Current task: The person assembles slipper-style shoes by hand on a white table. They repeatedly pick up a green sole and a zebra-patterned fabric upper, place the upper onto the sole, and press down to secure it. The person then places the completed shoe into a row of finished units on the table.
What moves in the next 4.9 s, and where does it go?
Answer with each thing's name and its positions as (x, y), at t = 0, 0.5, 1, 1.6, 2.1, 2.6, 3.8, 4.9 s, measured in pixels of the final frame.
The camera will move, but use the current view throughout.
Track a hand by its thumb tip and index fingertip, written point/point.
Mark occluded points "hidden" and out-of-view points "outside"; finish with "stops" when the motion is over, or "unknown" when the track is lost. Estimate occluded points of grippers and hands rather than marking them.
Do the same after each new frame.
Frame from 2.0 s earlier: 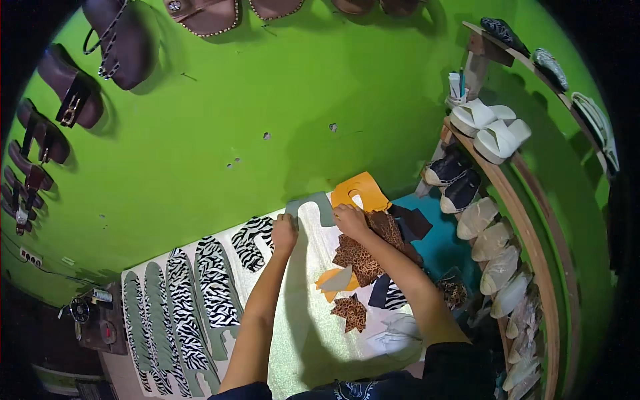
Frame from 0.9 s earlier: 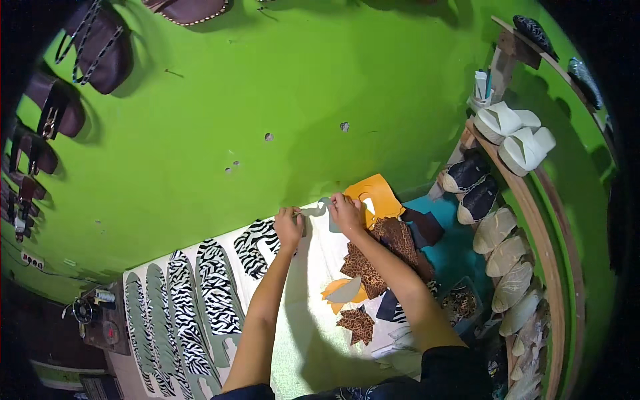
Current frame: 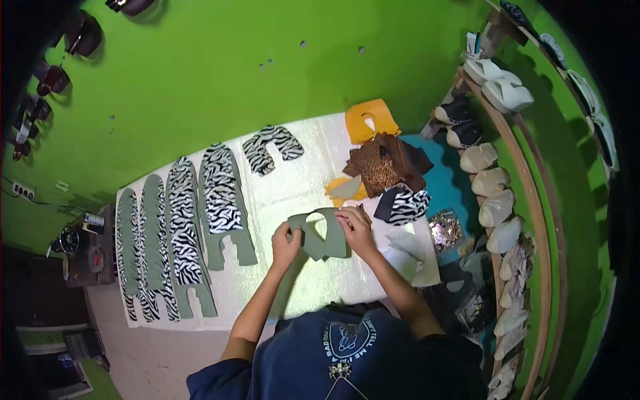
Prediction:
green U-shaped shoe piece: (331, 228) (333, 254) (331, 249) (319, 239) (319, 238) (302, 242) stops
left hand: (299, 227)/(296, 227) (306, 260)/(299, 257) (305, 256)/(293, 245) (314, 259)/(310, 240) (317, 259)/(310, 240) (353, 236)/(352, 220) (397, 223)/(400, 202) (395, 222)/(400, 203)
right hand: (340, 219)/(339, 213) (341, 256)/(339, 247) (339, 259)/(339, 247) (324, 260)/(325, 241) (323, 259)/(325, 239) (370, 240)/(372, 228) (400, 223)/(404, 207) (400, 216)/(405, 202)

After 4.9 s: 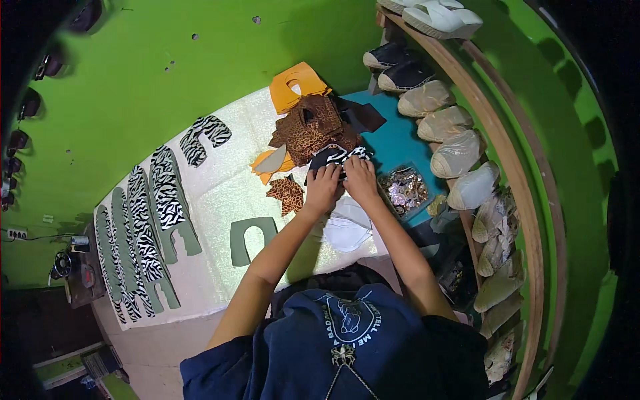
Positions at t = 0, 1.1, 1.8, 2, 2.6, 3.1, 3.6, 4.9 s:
small zebra-print toe piece: hidden hidden (344, 179) (342, 184) (285, 202) (262, 211) stops
left hand: (340, 187)/(340, 166) (338, 190)/(338, 173) (340, 191)/(339, 179) (339, 191)/(337, 182) (284, 201)/(283, 198) (273, 240)/(260, 228) (278, 234)/(257, 222) (279, 234)/(258, 219)
right hand: (346, 180)/(347, 163) (344, 183)/(349, 173) (348, 189)/(351, 181) (347, 187)/(350, 177) (290, 198)/(289, 192) (259, 204)/(259, 201) (255, 205)/(255, 202) (254, 206)/(254, 202)

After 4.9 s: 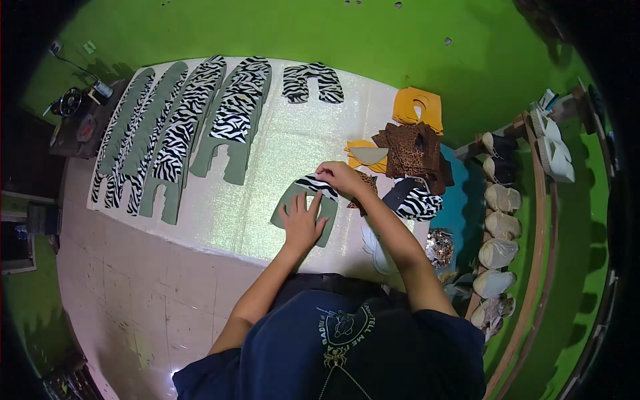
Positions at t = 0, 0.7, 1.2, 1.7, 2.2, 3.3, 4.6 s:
green U-shaped shoe piece: (294, 193) (294, 192) (293, 193) (288, 195) (321, 215) (314, 231) (321, 208)
left hand: (326, 218)/(318, 192) (326, 217)/(322, 192) (325, 218)/(322, 193) (324, 218)/(321, 194) (323, 216)/(313, 191) (317, 205)/(315, 180) (310, 207)/(319, 189)
right hand: (317, 177)/(318, 173) (316, 177)/(318, 173) (315, 176)/(317, 173) (316, 178)/(317, 175) (314, 190)/(306, 181) (325, 216)/(328, 195) (312, 256)/(314, 230)

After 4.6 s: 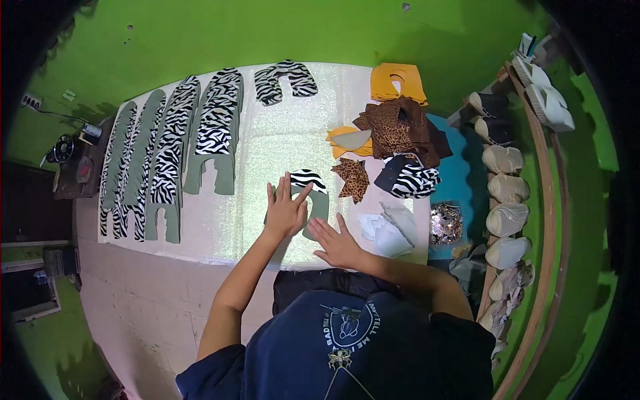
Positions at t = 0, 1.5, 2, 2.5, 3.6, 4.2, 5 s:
green U-shaped shoe piece: (318, 202) (303, 191) (301, 198) (241, 209) (214, 171) (205, 174) (212, 165)
small zebra-print toe piece: (307, 180) (301, 178) (304, 185) (243, 195) (218, 158) (211, 162) (217, 152)
left hand: (304, 203)/(310, 183) (288, 191)/(281, 177) (293, 190)/(285, 186) (236, 200)/(231, 201) (211, 163)/(210, 158) (204, 165)/(205, 159) (209, 157)/(208, 152)
right hand: (314, 251)/(312, 225) (314, 193)/(314, 179) (317, 196)/(323, 185) (263, 202)/(268, 201) (241, 164)/(242, 161) (235, 178)/(237, 163) (241, 167)/(242, 156)

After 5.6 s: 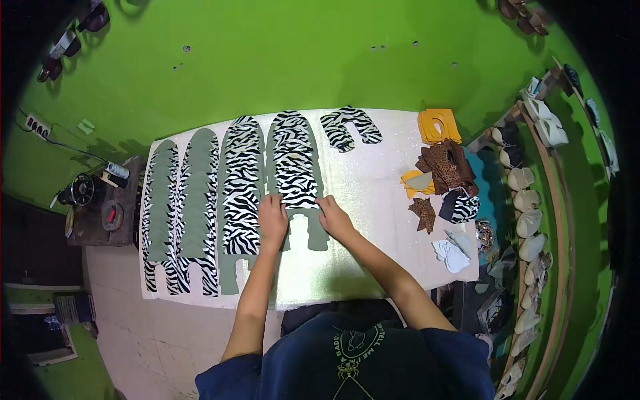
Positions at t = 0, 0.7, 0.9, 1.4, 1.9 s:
green U-shaped shoe piece: (303, 212) (321, 234) stops
U-shaped zebra-print uppers: (350, 116) (350, 116) (350, 116) (338, 116) (379, 114)
left hand: (283, 205)/(281, 196) (337, 148)/(321, 140) (336, 140)/(313, 135) (331, 144)/(311, 144) (359, 132)/(354, 133)
right hand: (320, 216)/(318, 201) (372, 152)/(380, 142) (368, 139)/(379, 131) (354, 133)/(366, 131) (389, 132)/(399, 132)

